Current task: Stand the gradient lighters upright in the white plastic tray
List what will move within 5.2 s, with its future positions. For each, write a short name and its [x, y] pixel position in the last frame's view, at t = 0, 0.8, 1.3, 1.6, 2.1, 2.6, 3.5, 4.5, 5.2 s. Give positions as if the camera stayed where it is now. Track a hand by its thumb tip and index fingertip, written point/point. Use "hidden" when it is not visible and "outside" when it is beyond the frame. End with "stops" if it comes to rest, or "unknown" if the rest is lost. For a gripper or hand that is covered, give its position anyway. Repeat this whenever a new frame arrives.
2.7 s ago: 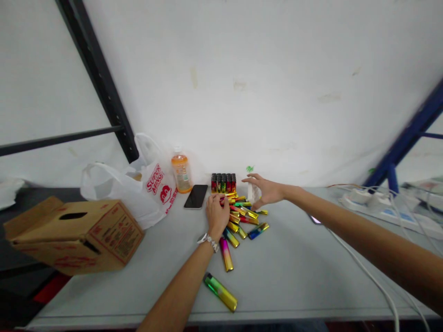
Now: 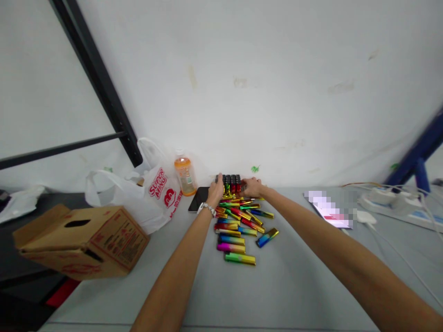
white plastic tray: [230, 194] [233, 196] [274, 197] [310, 200] [295, 196] [289, 197] [304, 194] [290, 194] [294, 194]
bunch of gradient lighters: [230, 184] [232, 185] [271, 186] [292, 200] [283, 208] [276, 210] [287, 205] [274, 215] [276, 233]
right hand: [237, 197]/[239, 186] [239, 198]/[240, 182] [280, 203]/[284, 183] [306, 216]/[306, 195] [301, 221]/[293, 202] [292, 200]/[282, 207] [305, 198]/[293, 193] [292, 197]/[284, 190] [293, 196]/[283, 190]

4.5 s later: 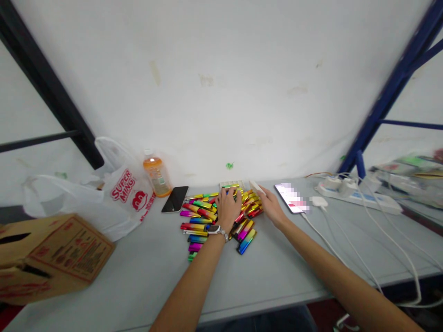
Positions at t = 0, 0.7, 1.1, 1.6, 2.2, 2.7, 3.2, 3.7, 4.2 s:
white plastic tray: [257, 188] [259, 187] [262, 185] [246, 179] [207, 182] [206, 185] [209, 183] [209, 187] [209, 188]
bunch of gradient lighters: [248, 208] [251, 225] [250, 225] [246, 226] stops
left hand: [239, 192]/[238, 190] [262, 207]/[260, 194] [262, 210]/[257, 198] [234, 196]/[236, 196] [208, 196]/[207, 196] [200, 192]/[195, 186] [199, 185]/[196, 184] [202, 187]/[200, 192] [206, 192]/[203, 195]
right hand: [258, 190]/[253, 185] [259, 189]/[252, 184] [265, 185]/[259, 181] [252, 174]/[253, 178] [214, 179]/[215, 174] [217, 178]/[221, 181] [220, 181]/[223, 182] [219, 185]/[223, 184] [238, 187]/[236, 185]

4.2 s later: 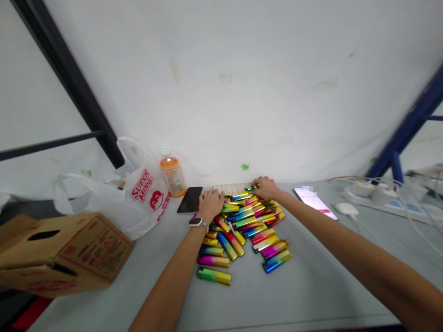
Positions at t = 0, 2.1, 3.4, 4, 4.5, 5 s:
green-gold gradient lighter: [250, 188] [256, 196] [234, 181] stops
green-gold gradient lighter: hidden [231, 209] [225, 197] [219, 194] [224, 196] [236, 191]
left hand: [222, 193]/[219, 196] [233, 213]/[234, 207] [226, 201]/[227, 195] [229, 195]/[221, 192] [227, 194]/[218, 194] [233, 196]/[226, 198]
right hand: [255, 189]/[252, 186] [260, 187]/[254, 204] [233, 176]/[231, 174] [235, 178]/[232, 174] [232, 175]/[233, 175] [236, 189]/[237, 196]

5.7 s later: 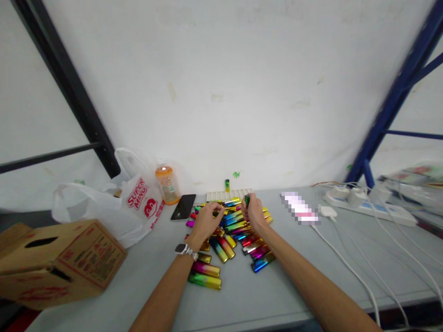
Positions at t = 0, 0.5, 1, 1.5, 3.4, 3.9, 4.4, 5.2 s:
green-gold gradient lighter: hidden hidden [234, 189] [224, 187] stops
green-gold gradient lighter: [217, 212] [217, 215] [218, 213] [217, 209] [243, 202] [238, 197] [227, 184] [222, 184]
left hand: [224, 208]/[223, 213] [219, 216]/[223, 211] [216, 216]/[222, 211] [213, 216]/[221, 211] [221, 212]/[223, 210] [218, 215]/[222, 208] [219, 214]/[222, 212] [220, 206]/[219, 206]

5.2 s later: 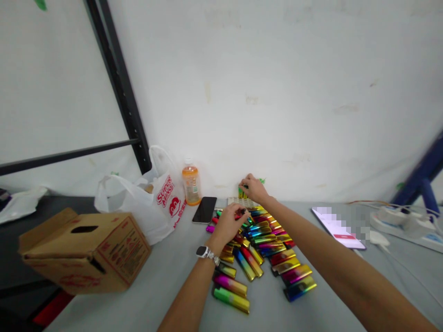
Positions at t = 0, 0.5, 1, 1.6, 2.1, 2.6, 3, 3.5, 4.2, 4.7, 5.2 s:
green-gold gradient lighter: [241, 212] [239, 208] [258, 209] [269, 213] [273, 212] [262, 206] [242, 192] stops
green-gold gradient lighter: hidden hidden hidden hidden hidden hidden hidden [237, 212] [237, 209] [252, 206] hidden
left hand: [249, 213]/[247, 213] [247, 208]/[245, 208] [262, 213]/[258, 208] [247, 216]/[248, 217] [243, 220]/[244, 217] [242, 219]/[243, 217] [235, 212]/[236, 209] [235, 214]/[235, 210] [243, 210]/[240, 208] [260, 211]/[254, 216] [253, 213]/[251, 217]
right hand: [241, 186]/[241, 187] [245, 188]/[242, 183] [265, 202]/[261, 225] [263, 208]/[269, 225] [263, 208]/[267, 218] [259, 206]/[253, 208] [244, 190]/[244, 188] [238, 189]/[234, 188] [236, 189]/[235, 189] [260, 190]/[251, 208] unknown

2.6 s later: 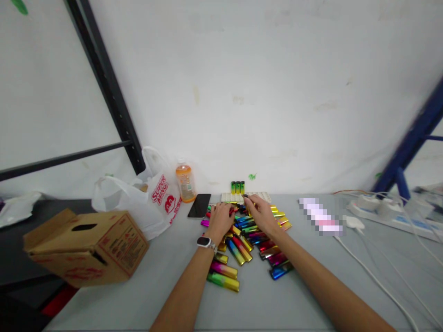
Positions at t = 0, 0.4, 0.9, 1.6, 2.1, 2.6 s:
green-gold gradient lighter: [248, 199] [232, 188] stops
green-gold gradient lighter: hidden hidden [229, 206] [228, 204] [241, 200] hidden
left hand: [233, 212]/[234, 211] [226, 207]/[228, 204] [227, 208]/[227, 205] [234, 204]/[231, 203] [247, 204]/[242, 208] [242, 206]/[241, 210]
right hand: [246, 199]/[242, 202] [234, 186]/[234, 184] [229, 185]/[226, 185] [227, 185]/[227, 185] [247, 185]/[240, 202] unknown

